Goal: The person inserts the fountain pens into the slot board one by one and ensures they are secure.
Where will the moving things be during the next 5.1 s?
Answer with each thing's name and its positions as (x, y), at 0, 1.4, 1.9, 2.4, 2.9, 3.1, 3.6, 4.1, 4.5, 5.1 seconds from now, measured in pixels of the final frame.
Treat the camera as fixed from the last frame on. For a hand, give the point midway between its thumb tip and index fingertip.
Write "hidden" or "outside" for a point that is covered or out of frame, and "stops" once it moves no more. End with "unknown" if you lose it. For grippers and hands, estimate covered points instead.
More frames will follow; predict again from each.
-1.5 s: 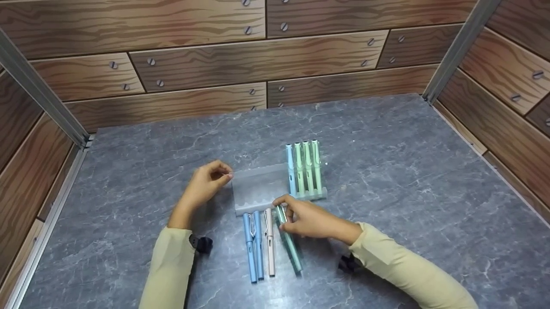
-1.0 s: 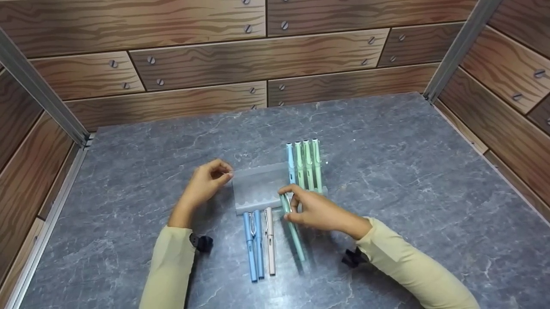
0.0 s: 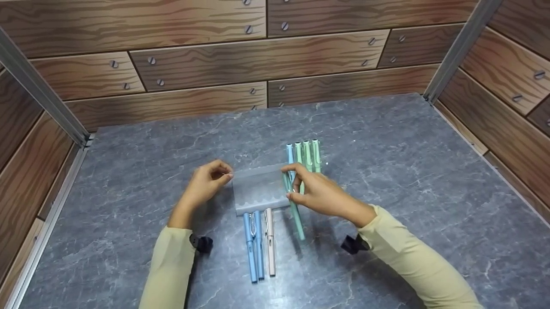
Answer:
dark green fountain pen: (294, 207) (287, 180) (285, 174) stops
right hand: (291, 187) (288, 163) (288, 158) (288, 158) (286, 160) (287, 161) (288, 162) stops

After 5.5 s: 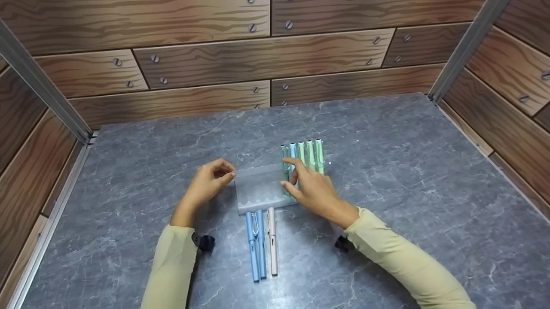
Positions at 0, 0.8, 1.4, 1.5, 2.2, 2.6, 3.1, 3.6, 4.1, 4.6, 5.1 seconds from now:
pale pink fountain pen: (273, 241) (273, 241) (273, 241) (273, 241) (273, 242) (273, 242) (274, 242) (277, 243) (280, 242) (282, 243) (284, 242)
right hand: (290, 175) (284, 193) (280, 210) (279, 213) (276, 222) (276, 223) (276, 224) stops

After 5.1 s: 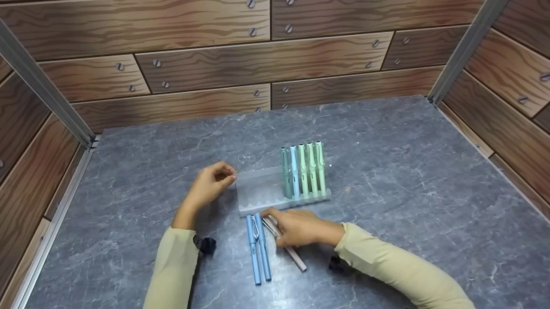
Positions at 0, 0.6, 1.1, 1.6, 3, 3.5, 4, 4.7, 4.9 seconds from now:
pale pink fountain pen: (285, 245) (286, 241) (285, 231) (285, 223) (284, 197) (283, 183) (283, 178) stops
right hand: (278, 230) (281, 226) (283, 216) (284, 208) (291, 184) (291, 171) (291, 166) stops

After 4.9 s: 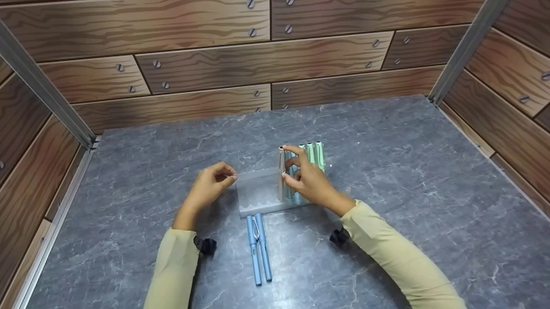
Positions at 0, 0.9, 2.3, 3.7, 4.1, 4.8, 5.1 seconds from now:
right hand: (291, 165) (289, 172) (285, 171) (286, 175) (285, 179) (277, 191) (274, 199)

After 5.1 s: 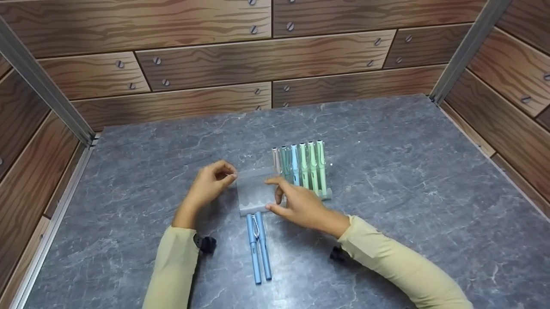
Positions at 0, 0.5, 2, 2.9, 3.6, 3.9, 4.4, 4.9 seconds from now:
right hand: (274, 197) (269, 215) (264, 229) (268, 230) stops

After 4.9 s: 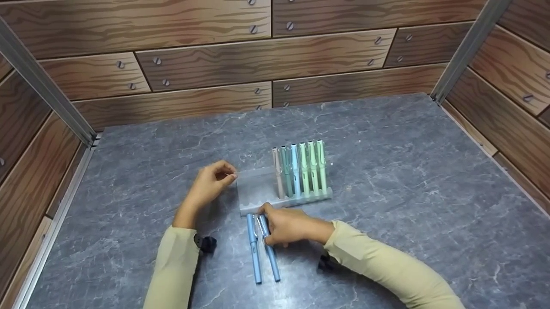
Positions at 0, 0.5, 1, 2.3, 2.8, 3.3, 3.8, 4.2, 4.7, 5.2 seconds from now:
blue fountain pen: (270, 248) (271, 249) (273, 248) (274, 243) (275, 236) (274, 227) (275, 217) (276, 207) (275, 196) (274, 186)
right hand: (270, 231) (269, 232) (270, 232) (274, 225) (277, 218) (278, 210) (280, 201) (281, 192) (281, 182) (281, 174)

